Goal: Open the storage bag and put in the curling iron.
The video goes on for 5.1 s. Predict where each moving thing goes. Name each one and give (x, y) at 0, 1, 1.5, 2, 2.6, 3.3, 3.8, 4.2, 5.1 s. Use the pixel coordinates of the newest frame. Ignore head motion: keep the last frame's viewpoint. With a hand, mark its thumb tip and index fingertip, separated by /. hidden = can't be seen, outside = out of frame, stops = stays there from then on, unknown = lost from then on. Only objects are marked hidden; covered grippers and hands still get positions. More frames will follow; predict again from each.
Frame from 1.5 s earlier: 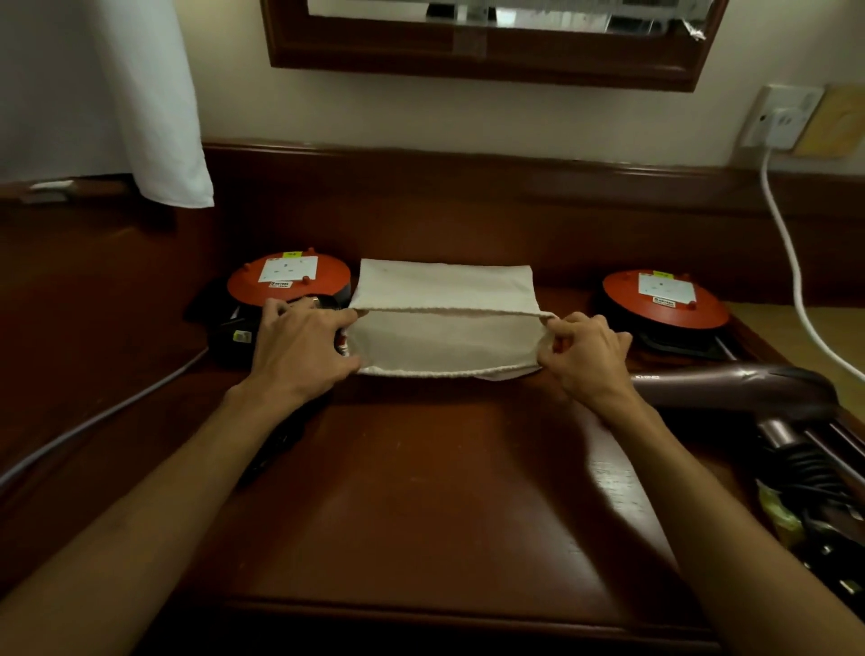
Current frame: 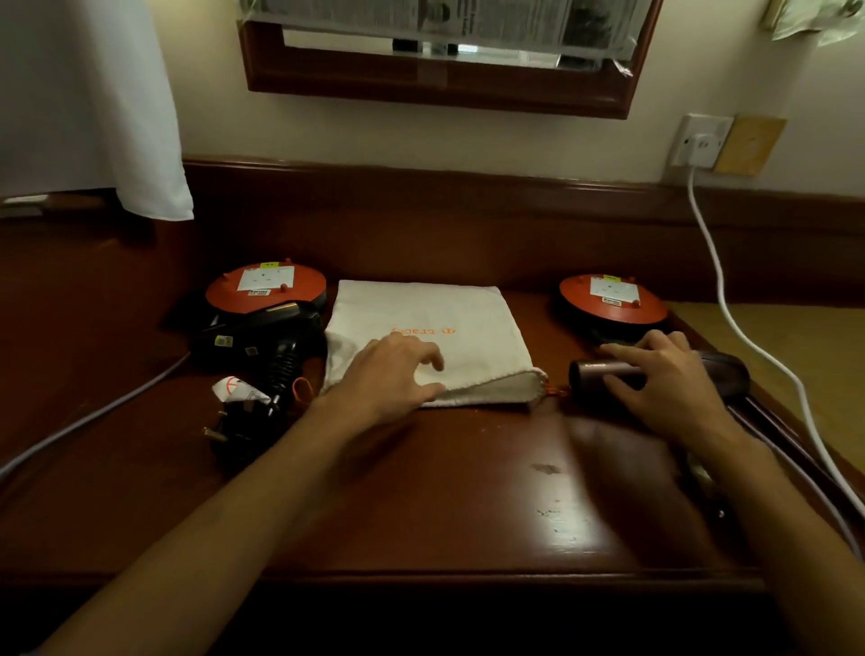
white cloth drawstring bag: (430, 341) (428, 349) (441, 357) (454, 372) (452, 375) (463, 362) (471, 355) (481, 313) (455, 211)
metallic mauve hair dryer: (696, 379) (542, 388) (499, 382) (511, 371) (504, 356) (507, 346) hidden hidden hidden
left hand: (449, 383)/(442, 367) (510, 317)/(502, 316) (515, 336)/(510, 335) (538, 331)/(533, 330) (540, 317)/(536, 317) (535, 323)/(532, 321) (427, 411)/(377, 392) (395, 273)/(399, 274) (340, 67)/(338, 73)
right hand: (604, 378)/(604, 342) (563, 445)/(582, 355) (502, 435)/(530, 354) (494, 397)/(502, 370) (488, 365)/(500, 350) (502, 373)/(523, 335) (584, 408)/(576, 368) (581, 325)/(567, 314) (589, 134)/(590, 112)

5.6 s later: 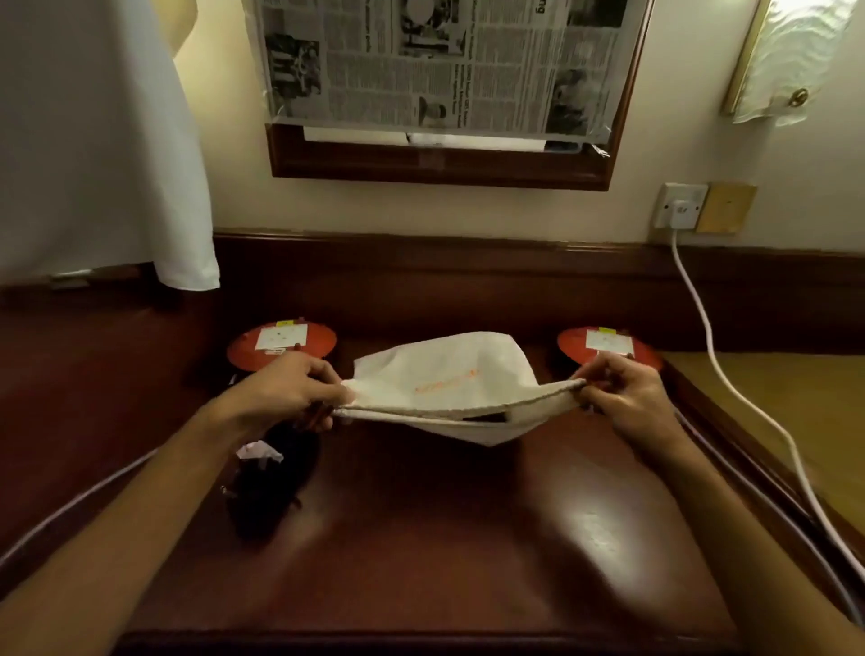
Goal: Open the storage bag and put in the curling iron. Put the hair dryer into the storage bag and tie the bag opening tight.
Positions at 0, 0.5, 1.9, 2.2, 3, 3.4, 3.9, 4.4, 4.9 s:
white cloth drawstring bag: (453, 385) (450, 429) (447, 429) (448, 424) (462, 424) (462, 424) (438, 437) (465, 407) (474, 426)
black hair dryer with wrapped cord: (277, 467) (277, 467) (277, 467) (277, 467) (340, 377) (502, 383) (525, 413) (457, 469) (456, 444)
left hand: (348, 400)/(340, 404) (420, 403)/(407, 399) (430, 441)/(416, 405) (427, 438)/(412, 403) (363, 415)/(332, 389) (481, 425)/(475, 394) (430, 432)/(430, 435) (450, 366)/(447, 369) (453, 380)/(454, 378)
right hand: (581, 394)/(577, 389) (512, 401)/(526, 394) (488, 415)/(487, 378) (482, 419)/(484, 381) (398, 406)/(398, 400) (502, 381)/(488, 383) (542, 435)/(520, 422) (455, 506)/(460, 450) (465, 483)/(462, 419)

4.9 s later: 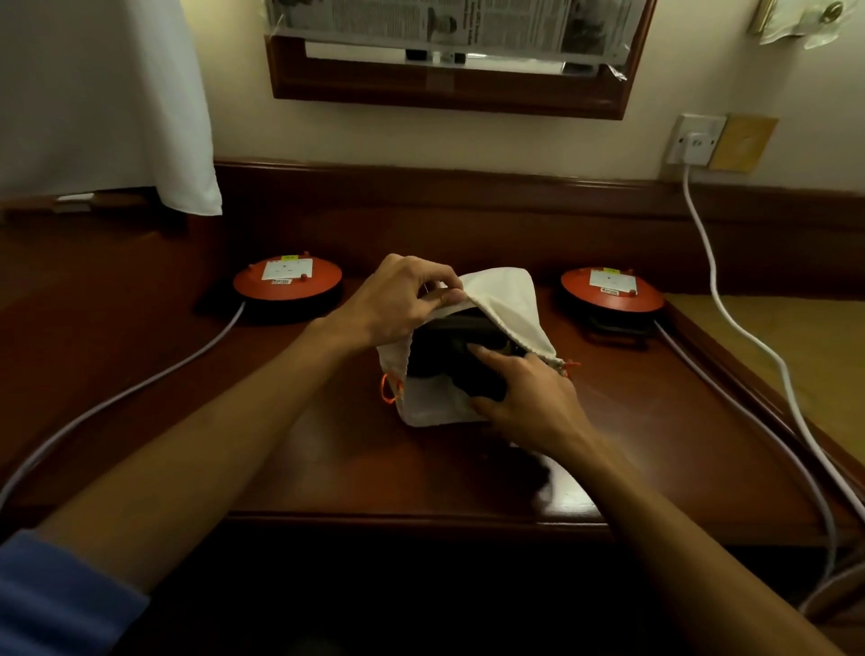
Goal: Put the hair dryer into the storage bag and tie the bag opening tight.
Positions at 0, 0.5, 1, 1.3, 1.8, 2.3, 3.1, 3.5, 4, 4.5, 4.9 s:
white cloth drawstring bag: (480, 338) (481, 332) (483, 331) (469, 337) (459, 343) (453, 345) (458, 346) (456, 347) (452, 340) (450, 251) (446, 240)
black hair dryer with wrapped cord: (462, 354) (438, 339) (428, 367) (420, 384) (420, 384) (420, 384) hidden hidden hidden hidden hidden
left hand: (460, 293)/(461, 294) (465, 287)/(463, 290) (473, 314)/(468, 315) (454, 339)/(447, 337) (433, 383)/(440, 359) (406, 386)/(366, 382) (348, 393)/(338, 394) (333, 386)/(331, 382) (374, 373)/(368, 380) (384, 152)/(375, 155) (384, 132)/(376, 126)
right hand: (470, 392)/(468, 335) (410, 377)/(417, 334) (402, 374)/(410, 347) (457, 408)/(452, 411) (479, 414)/(468, 419) (539, 398)/(535, 396) (586, 409)/(582, 411) (578, 401)/(577, 388) (519, 403)/(548, 413) (546, 164)/(570, 177) (531, 105)/(546, 130)

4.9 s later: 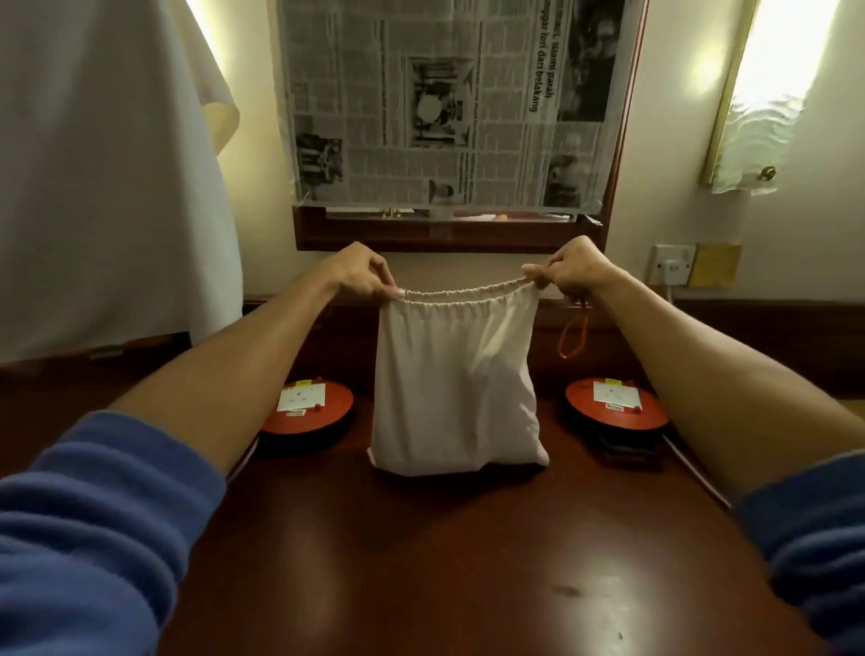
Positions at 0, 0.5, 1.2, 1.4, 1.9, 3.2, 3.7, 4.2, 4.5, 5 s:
white cloth drawstring bag: (456, 385) (456, 379) (453, 388) (452, 386) (453, 389) (440, 524) (440, 539) (445, 522) (449, 521) (446, 505)
left hand: (396, 294)/(389, 290) (368, 254)/(367, 266) (375, 234)/(371, 249) (420, 279)/(413, 273) (410, 290)/(399, 299) (370, 487)/(347, 520) (312, 509)/(273, 506) (429, 431)/(414, 403) (446, 477)/(414, 432) (444, 455)/(412, 421)
right hand: (524, 269)/(539, 289) (542, 237)/(541, 256) (516, 235)/(518, 252) (469, 284)/(471, 290) (480, 292)/(488, 304) (513, 504)/(530, 524) (589, 493)/(610, 505) (451, 467)/(453, 436) (455, 486)/(471, 439) (451, 446)/(453, 411)

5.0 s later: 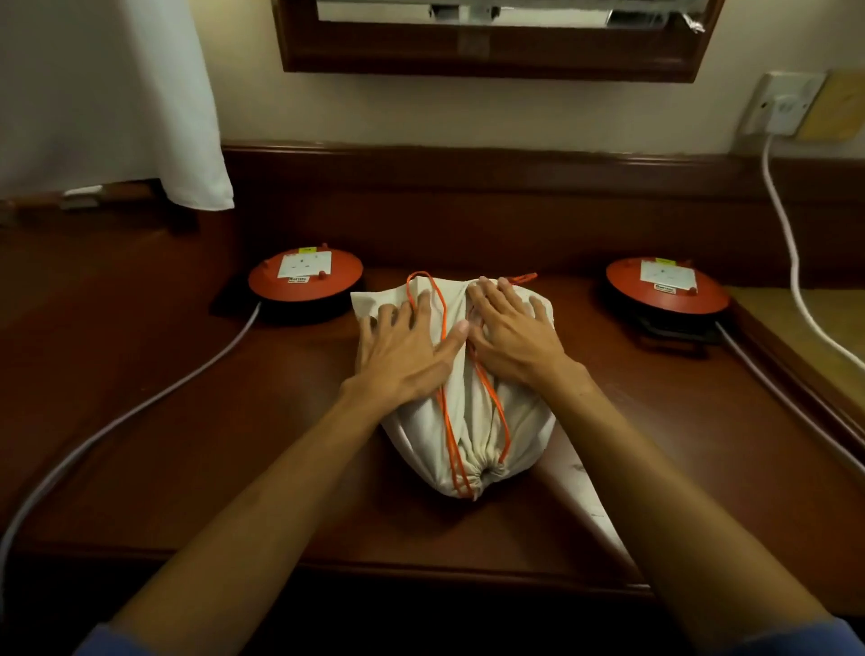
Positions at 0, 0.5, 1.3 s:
white cloth drawstring bag: (462, 379) (462, 372) (463, 300)
left hand: (463, 325)/(426, 289) (455, 318)/(431, 286) (456, 287)/(440, 259)
right hand: (471, 318)/(476, 279) (470, 318)/(481, 284) (473, 295)/(487, 270)

